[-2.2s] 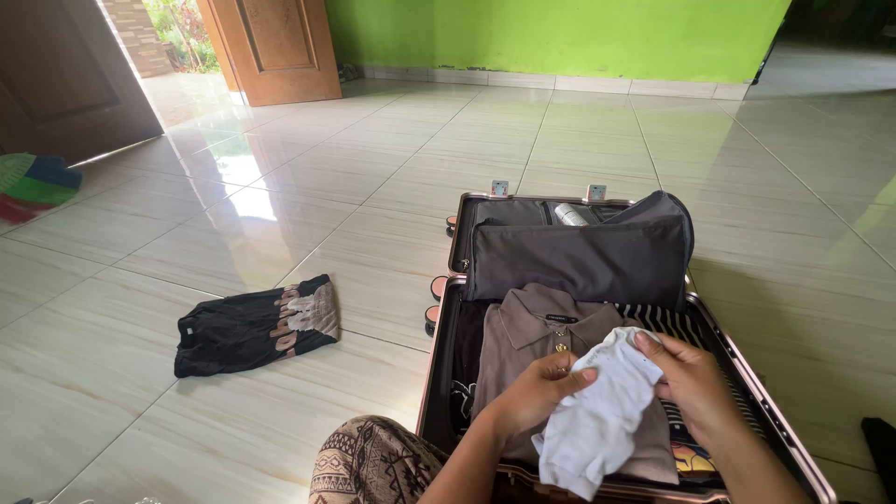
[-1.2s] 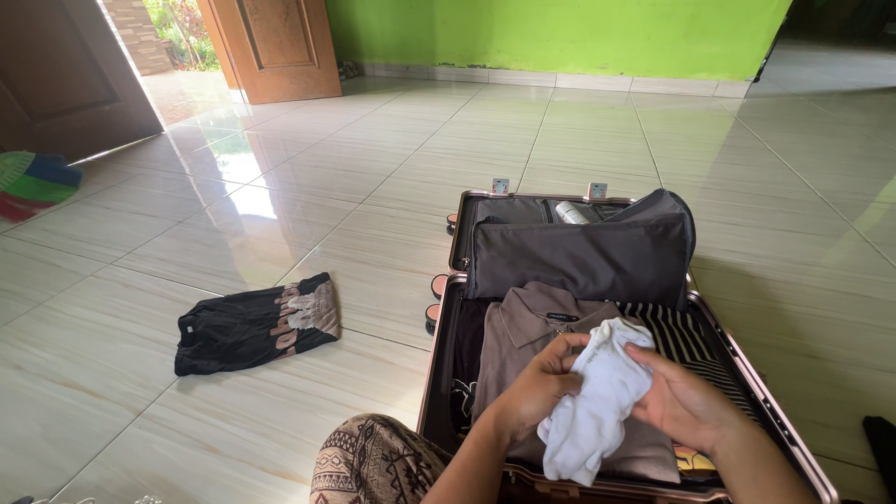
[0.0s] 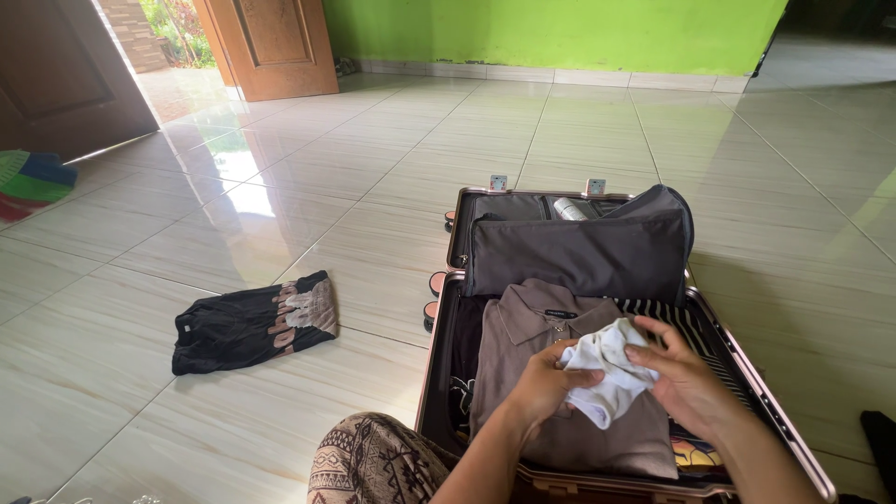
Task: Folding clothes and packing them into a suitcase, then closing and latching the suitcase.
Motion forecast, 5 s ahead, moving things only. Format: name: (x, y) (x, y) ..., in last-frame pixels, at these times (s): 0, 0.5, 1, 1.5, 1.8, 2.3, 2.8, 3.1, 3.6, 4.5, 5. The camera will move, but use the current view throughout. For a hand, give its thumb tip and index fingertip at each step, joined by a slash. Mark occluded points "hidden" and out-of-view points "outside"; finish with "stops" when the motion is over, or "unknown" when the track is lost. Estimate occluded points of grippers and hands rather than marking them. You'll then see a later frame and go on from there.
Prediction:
white socks: (608, 370) (624, 369) (621, 362) (605, 370) (595, 370) (593, 373) (574, 388) (571, 393) (565, 390) (585, 367) (519, 355)
left hand: (600, 376)/(596, 348) (600, 382)/(589, 347) (582, 363)/(580, 360) (603, 369)/(590, 363) (593, 371)/(580, 373) (563, 345)/(587, 350) (542, 345)/(553, 360) (540, 358)/(552, 370) (541, 352)/(553, 366) (532, 367)/(524, 354) (462, 413)/(458, 403)
right hand: (636, 348)/(630, 324) (639, 360)/(636, 348) (630, 355)/(643, 344) (606, 373)/(606, 357) (593, 378)/(596, 362) (629, 362)/(616, 361) (600, 381)/(590, 381) (594, 383)/(582, 383) (578, 400)/(565, 392) (592, 367)/(571, 358) (522, 354)/(522, 347)

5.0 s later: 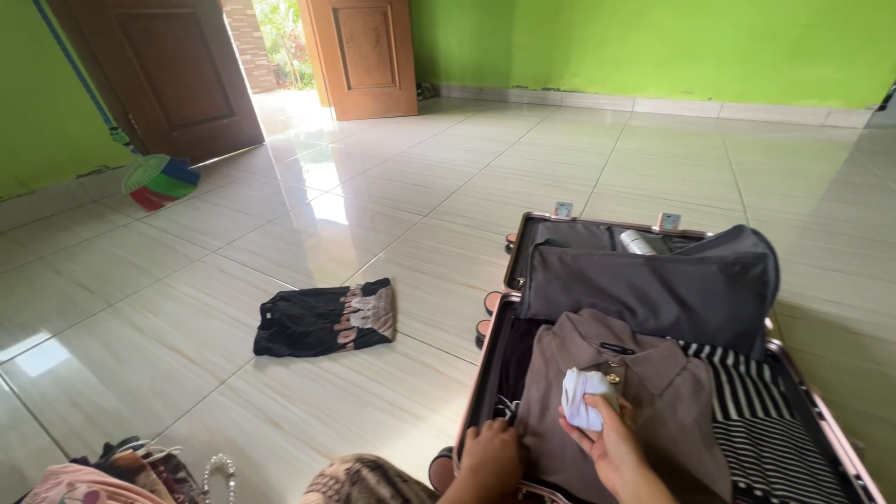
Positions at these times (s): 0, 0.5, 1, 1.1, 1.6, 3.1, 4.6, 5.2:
white socks: (587, 398) (518, 401) (522, 438) (520, 447) (511, 454) (513, 440) stops
left hand: (518, 448)/(515, 436) (493, 444)/(498, 444) (497, 448)/(493, 449) (495, 451)/(493, 450) (492, 449)/(493, 453) (619, 401)/(591, 358) (612, 399)/(580, 353) (607, 400)/(579, 356)
right hand: (589, 397)/(590, 389) (525, 400)/(531, 387) (527, 447)/(523, 422) (525, 461)/(518, 444) (510, 475)/(503, 466) (674, 364)/(667, 351) (754, 269)/(755, 263) (751, 341)/(744, 343)

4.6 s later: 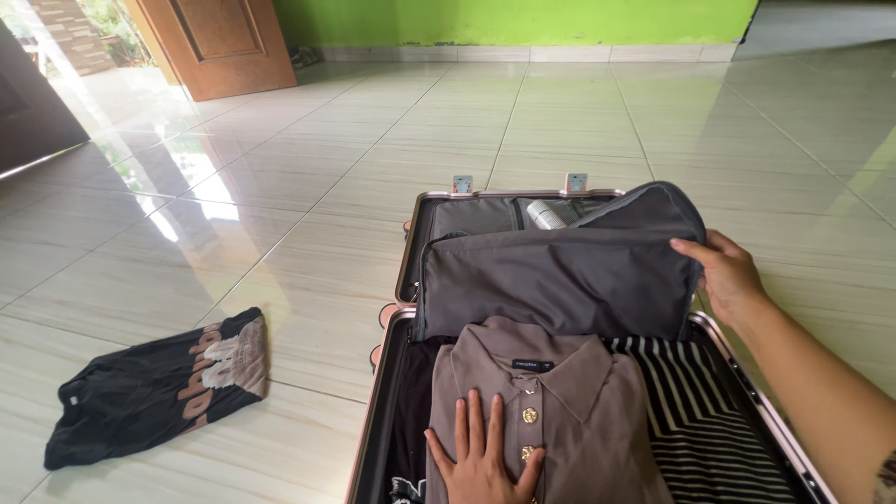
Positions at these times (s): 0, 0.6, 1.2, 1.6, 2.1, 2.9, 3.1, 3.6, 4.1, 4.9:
grey zippered suitcase divider flap: (560, 277) (551, 298) (559, 351) (573, 412) (561, 406) (564, 425) (566, 427) (568, 437) (557, 451) (573, 459)
left hand: (539, 449)/(492, 397) (534, 452)/(491, 403) (537, 460)/(490, 409) (535, 477)/(488, 430) (354, 433)/(421, 411) (394, 449)/(387, 426) (397, 462)/(387, 440) (397, 464)/(393, 457) (418, 482)/(406, 483) (629, 436)/(595, 368)
right hand: (675, 245)/(674, 235) (682, 332)/(674, 333) (740, 464)/(727, 451) outside outside (757, 489)/(741, 479) (752, 496)/(745, 483) (750, 500)/(748, 490) outside/(709, 488) (734, 441)/(729, 409)

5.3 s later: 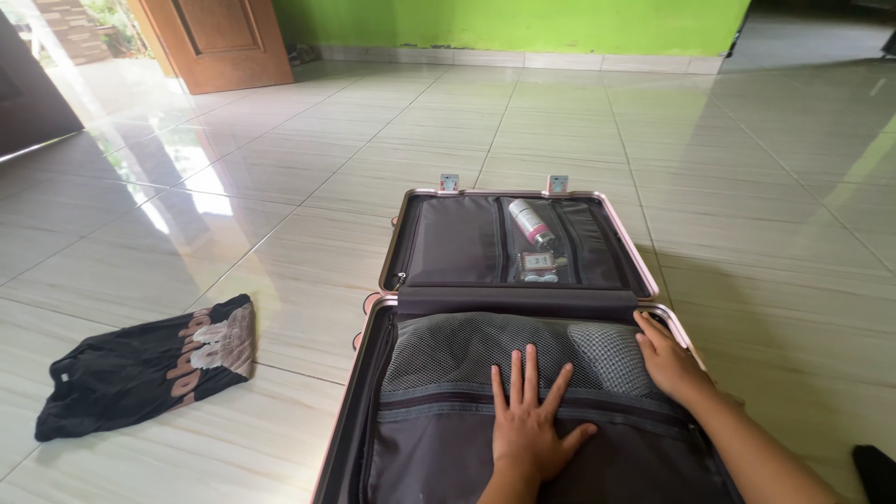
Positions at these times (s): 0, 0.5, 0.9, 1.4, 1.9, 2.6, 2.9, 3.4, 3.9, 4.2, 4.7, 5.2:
left hand: (596, 426)/(569, 360) (597, 425)/(569, 362) (596, 423)/(568, 359) (593, 422)/(567, 358) (593, 423)/(566, 359) (593, 426)/(566, 362) (594, 427)/(567, 362) (594, 425)/(567, 361) (590, 423)/(562, 358) (594, 430)/(560, 362) (608, 453)/(560, 375) (608, 477)/(560, 394)
right hand: (638, 333)/(638, 310) (659, 351)/(633, 321) (654, 333)/(647, 325) (651, 333)/(651, 335) (658, 348)/(646, 341) (658, 343)/(635, 315) (653, 326)/(636, 320) (657, 330)/(657, 324) (664, 340)/(667, 334) (675, 358)/(677, 353) (688, 385)/(690, 382) (700, 409)/(702, 409)

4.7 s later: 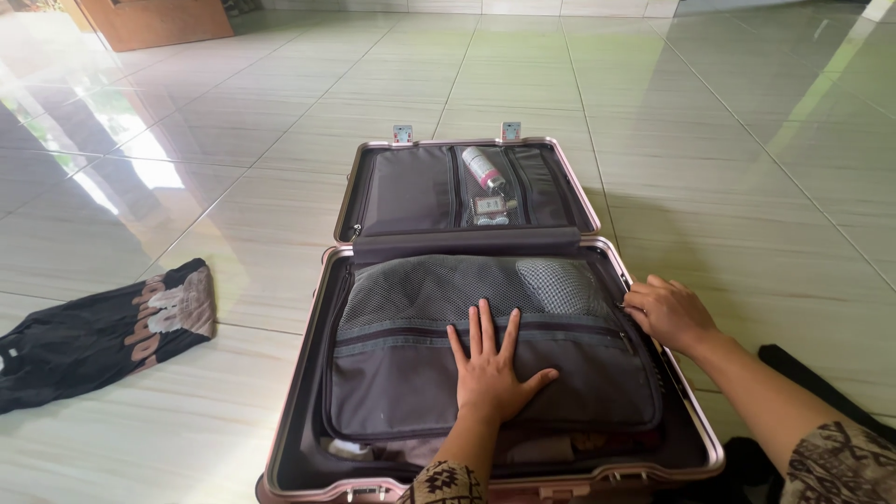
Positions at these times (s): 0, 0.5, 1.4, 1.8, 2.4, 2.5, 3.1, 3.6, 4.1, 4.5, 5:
grey zippered suitcase divider flap: (486, 344) (487, 336) (493, 334) (497, 332) (500, 329) (502, 328) (495, 329) (488, 331) (494, 328) (501, 334) (507, 335)
left hand: (557, 372)/(513, 307) (557, 393)/(516, 328) (557, 405)/(519, 352) (549, 405)/(510, 356) (565, 412)/(574, 387) (583, 412)/(593, 389) (586, 427)/(585, 395) (560, 397)/(557, 403) (561, 404)/(558, 399) (562, 417)/(569, 401) (554, 433)/(559, 407)
right hand: (628, 312)/(630, 309) (637, 331)/(640, 331) (678, 418)/(685, 415) (680, 426)/(688, 425) (675, 422)/(685, 423) (674, 423)/(684, 425) (677, 425)/(679, 425) (665, 430)/(673, 434) (655, 415)/(669, 423) (629, 428)/(643, 436) (561, 422)/(572, 422)

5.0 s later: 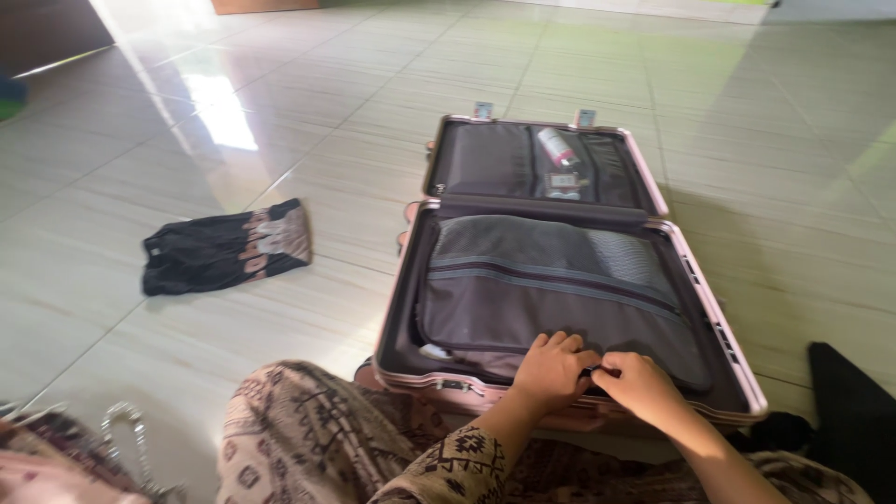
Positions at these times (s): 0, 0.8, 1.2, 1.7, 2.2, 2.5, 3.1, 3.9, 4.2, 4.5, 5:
grey zippered suitcase divider flap: (554, 291) (558, 292) (555, 288) (548, 282) (551, 284) (545, 280) (536, 274) (541, 272) (539, 268) (533, 265) (507, 258)
left hand: (588, 379)/(595, 359) (489, 360)/(489, 349) (429, 334)/(423, 322) (422, 327)/(423, 319) (416, 323)/(417, 312) (411, 319)/(407, 309) (410, 313)/(401, 308) (439, 297)/(421, 275) (441, 285)/(419, 265) (438, 283)/(419, 261) (435, 281)/(426, 257)
right hand: (595, 374)/(604, 376) (489, 350)/(497, 355) (439, 337)/(440, 345) (425, 326)/(434, 346) (437, 333)/(437, 333) (431, 329)/(411, 324) (423, 320)/(416, 311) (423, 271)/(426, 270) (428, 258)/(430, 254) (433, 235)/(435, 234) (433, 204)/(437, 203)

